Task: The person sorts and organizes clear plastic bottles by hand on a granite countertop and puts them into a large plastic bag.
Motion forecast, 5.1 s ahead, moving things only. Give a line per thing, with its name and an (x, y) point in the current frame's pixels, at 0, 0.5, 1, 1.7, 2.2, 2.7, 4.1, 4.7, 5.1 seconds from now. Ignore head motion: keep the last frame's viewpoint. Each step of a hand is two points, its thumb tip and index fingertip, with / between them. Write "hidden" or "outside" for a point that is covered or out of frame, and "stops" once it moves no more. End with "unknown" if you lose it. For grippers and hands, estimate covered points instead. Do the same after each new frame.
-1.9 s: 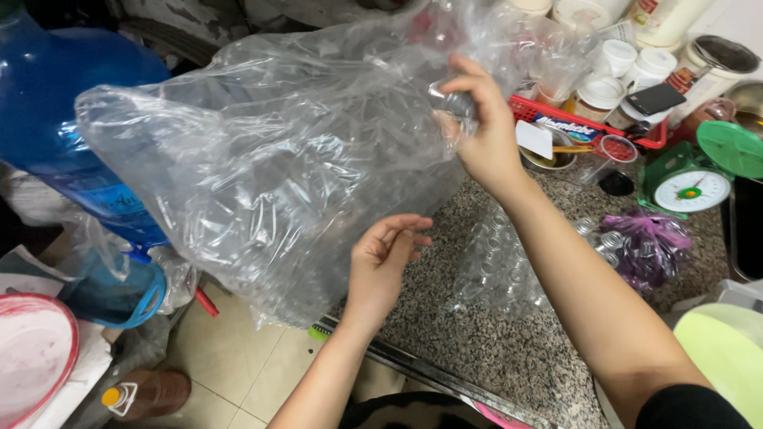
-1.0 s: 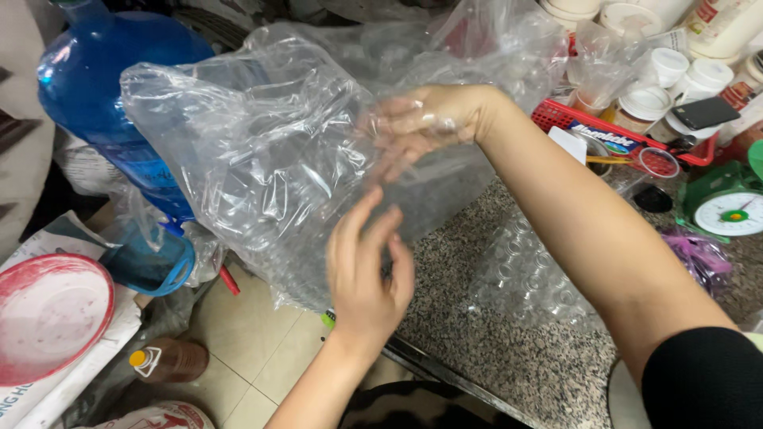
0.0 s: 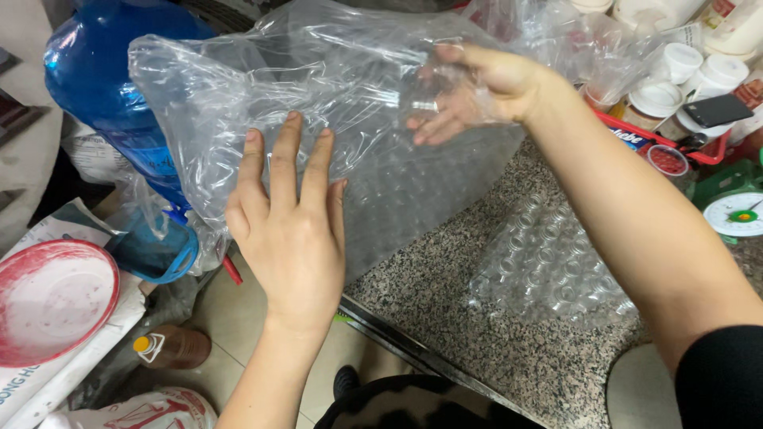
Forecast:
large clear plastic bag: (328, 131) (333, 131) (324, 134) (402, 164) stops
clear plastic bottle: (399, 77) (474, 47) (649, 102) (576, 329) (581, 309) (584, 294) (582, 292) (582, 292) hidden
clear plastic bottle: (405, 110) (470, 90) (617, 149) (561, 290) (519, 305) (519, 306) (607, 341) (610, 308) (626, 319)
left hand: (339, 187)/(325, 136) (343, 184)/(340, 137) (431, 194)/(450, 178) (570, 310)/(560, 268) (524, 321)/(526, 288) (523, 320)/(518, 287) (542, 358)/(541, 314) (481, 295)/(466, 268) (475, 286)/(453, 243)
right hand: (439, 47)/(412, 79) (539, 36)/(511, 59) outside/(707, 169) (639, 340)/(630, 335) (613, 303)/(611, 292) (609, 294)/(603, 282) (597, 353)/(623, 331) (600, 328)/(622, 313) (626, 335)/(645, 314)

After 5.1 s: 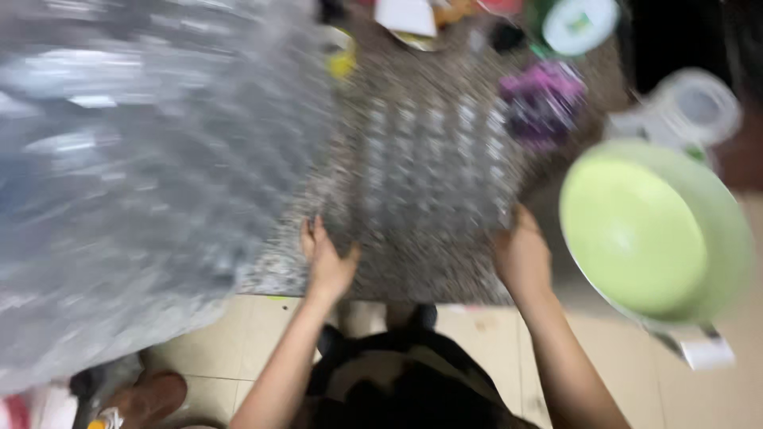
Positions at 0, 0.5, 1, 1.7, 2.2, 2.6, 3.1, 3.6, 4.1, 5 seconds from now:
large clear plastic bag: (143, 179) (143, 179) (147, 172) (129, 188) (143, 185) (118, 188) (115, 184) (184, 173) stops
clear plastic bottle: hidden hidden hidden hidden outside (14, 178) (147, 66) (376, 68) (423, 216) (415, 264)
clear plastic bottle: hidden hidden hidden hidden outside outside (127, 10) (394, 11) (446, 184) (499, 261)
left hand: (354, 246)/(314, 213) outside outside outside outside outside outside outside (408, 249)/(394, 172) (420, 254)/(424, 240)
right hand: (503, 228)/(513, 200) (197, 131)/(167, 127) (63, 227)/(67, 213) outside/(57, 301) outside/(32, 280) outside/(65, 105) outside/(222, 2) (555, 15)/(478, 57) (504, 174)/(474, 222) (510, 260)/(534, 244)

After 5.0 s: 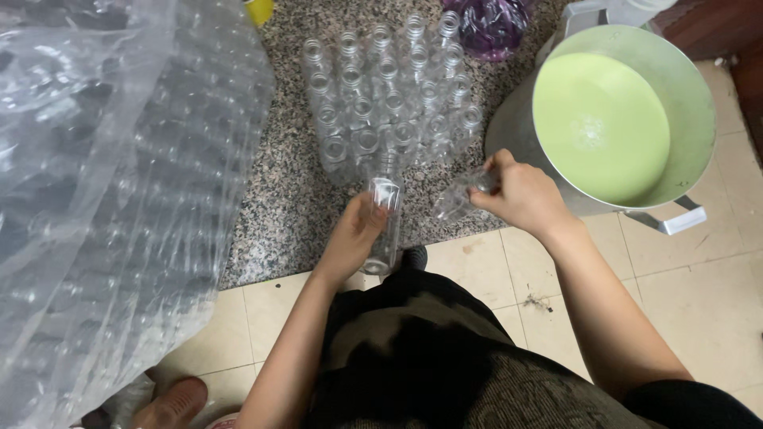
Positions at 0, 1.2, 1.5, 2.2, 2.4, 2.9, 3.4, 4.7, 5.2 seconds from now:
large clear plastic bag: (119, 185) (119, 185) (119, 185) (119, 185) (119, 185) (119, 185) (119, 185) (91, 169) (102, 167)
clear plastic bottle: (381, 220) (400, 223) (405, 208) (427, 172) (426, 175) (426, 173) (424, 172) (437, 177) (437, 177)
clear plastic bottle: (463, 195) (470, 172) (461, 157) (461, 166) (459, 168) (459, 167) (458, 166) hidden hidden
left hand: (383, 209)/(385, 194) (409, 241)/(392, 202) (414, 225)/(400, 187) (426, 192)/(405, 170) (424, 195)/(404, 175) (428, 192)/(409, 184) (423, 198)/(403, 186) (73, 393)/(31, 370) (71, 392)/(26, 367)
right hand: (473, 192)/(492, 169) (481, 181)/(480, 155) (466, 166)/(471, 139) (451, 199)/(467, 173) (449, 200)/(466, 178) (452, 203)/(465, 177) (451, 204)/(463, 173) (37, 229)/(12, 219) (92, 221)/(67, 199)

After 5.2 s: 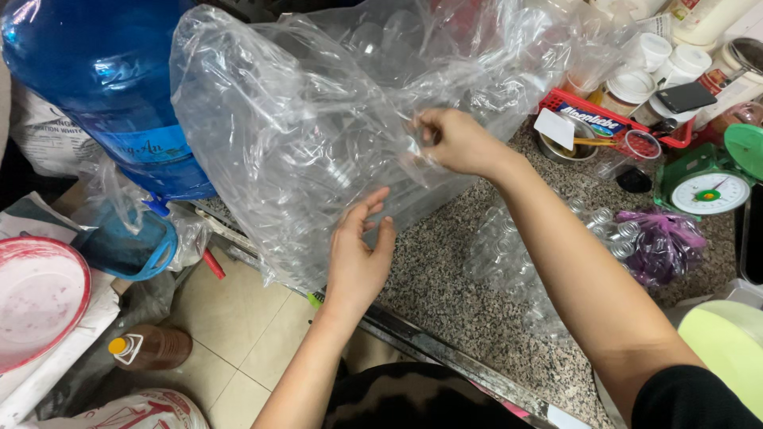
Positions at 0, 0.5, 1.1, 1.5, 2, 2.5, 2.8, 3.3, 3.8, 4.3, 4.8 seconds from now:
large clear plastic bag: (340, 137) (335, 139) (323, 138) (313, 138) (306, 128) (309, 153) stops
clear plastic bottle: hidden hidden hidden (425, 121) (605, 121) (562, 260) (524, 277) (509, 294) (513, 264) stops
clear plastic bottle: hidden hidden hidden (437, 86) (628, 80) (593, 258) (558, 309) (559, 309) (562, 270) (560, 269) (570, 271)
left hand: (387, 219)/(386, 188) (397, 221)/(372, 182) (401, 219)/(379, 181) (404, 219)/(373, 176) (413, 212)/(377, 168) (602, 285)/(612, 207) (554, 282)/(541, 257) (511, 309)/(510, 276) (511, 279)/(506, 246) (506, 272)/(497, 246) (500, 284)/(485, 255)
right hand: (423, 154)/(420, 136) (393, 130)/(394, 149) (403, 99)/(376, 120) (465, 68)/(446, 114) (690, 95)/(650, 150) (617, 248)/(611, 300) (604, 295)/(589, 309) (565, 318)/(558, 309) (552, 269)/(569, 257) (556, 275)/(562, 253) (569, 280)/(572, 266)

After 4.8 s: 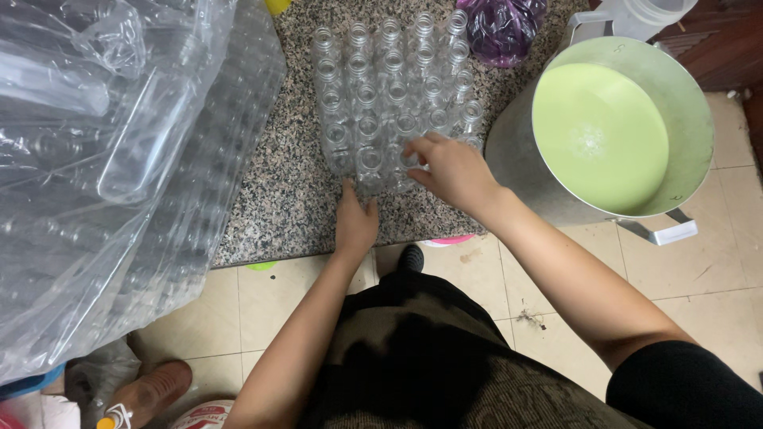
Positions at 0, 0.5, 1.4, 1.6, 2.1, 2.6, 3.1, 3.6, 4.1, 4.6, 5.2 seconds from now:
clear plastic bottle: (409, 164) (412, 188) (404, 197) (420, 184) (416, 173) hidden hidden hidden (411, 175) stops
clear plastic bottle: hidden hidden hidden hidden hidden hidden (169, 69) (165, 83) (430, 61) (334, 200) (334, 196)
left hand: (372, 199)/(344, 178) (408, 241)/(365, 191) (391, 265)/(344, 208) (373, 238)/(341, 206) (375, 207)/(353, 176) (364, 222)/(335, 193) (231, 238)/(197, 209) (197, 230)/(148, 194) (255, 222)/(218, 193) (330, 238)/(307, 207) (329, 226)/(310, 206)
right hand: (412, 176)/(410, 157) (446, 148)/(446, 152) (428, 157)/(427, 159) (424, 174)/(426, 170) (412, 186)/(418, 176) (364, 183)/(357, 171) (158, 73)/(104, 66) (125, 114)/(99, 96) (428, 69)/(443, 70) (303, 225)/(302, 218) (317, 216)/(305, 201)

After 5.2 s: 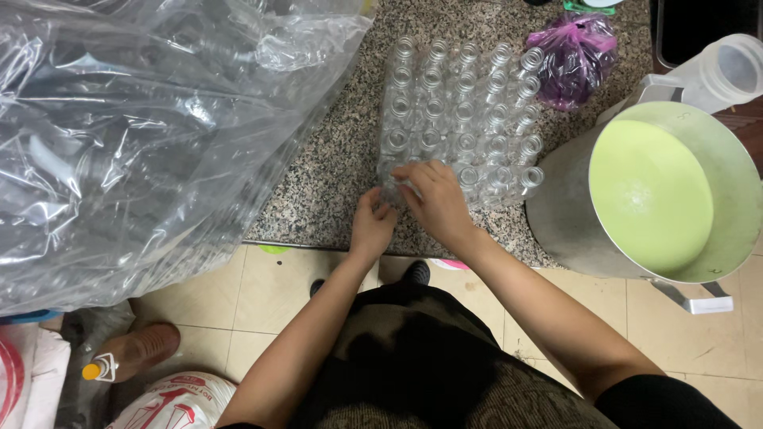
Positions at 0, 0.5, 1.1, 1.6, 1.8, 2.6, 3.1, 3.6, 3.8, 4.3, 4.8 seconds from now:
large clear plastic bag: (149, 137) (149, 137) (140, 113) (147, 112) (137, 115) (292, 74) stops
clear plastic bottle: (392, 187) (406, 180) stops
clear plastic bottle: hidden hidden hidden (173, 138) (230, 85) (492, 96) (530, 223) (465, 229) (466, 221) stops
clear plastic bottle: hidden hidden hidden (157, 91) (209, 17) outside (554, 197) (537, 229) (525, 215) stops
left hand: (392, 210)/(377, 187) (382, 209)/(362, 184) (283, 192)/(255, 162) (268, 200)/(251, 176) (273, 197)/(243, 162) (381, 181)/(370, 133) (504, 246)/(523, 198) (462, 246)/(457, 209) (465, 239)/(461, 203) (459, 235)/(438, 206) (463, 231)/(444, 204)
right hand: (402, 190)/(397, 173) (432, 111)/(433, 98) (202, 124)/(194, 83) (192, 111)/(224, 90) (264, 57)/(282, 41) (624, 76)/(614, 80) (600, 235)/(591, 233) (535, 242)/(534, 222) (517, 224)/(517, 203) (509, 226)/(524, 194) (512, 222)/(520, 194)

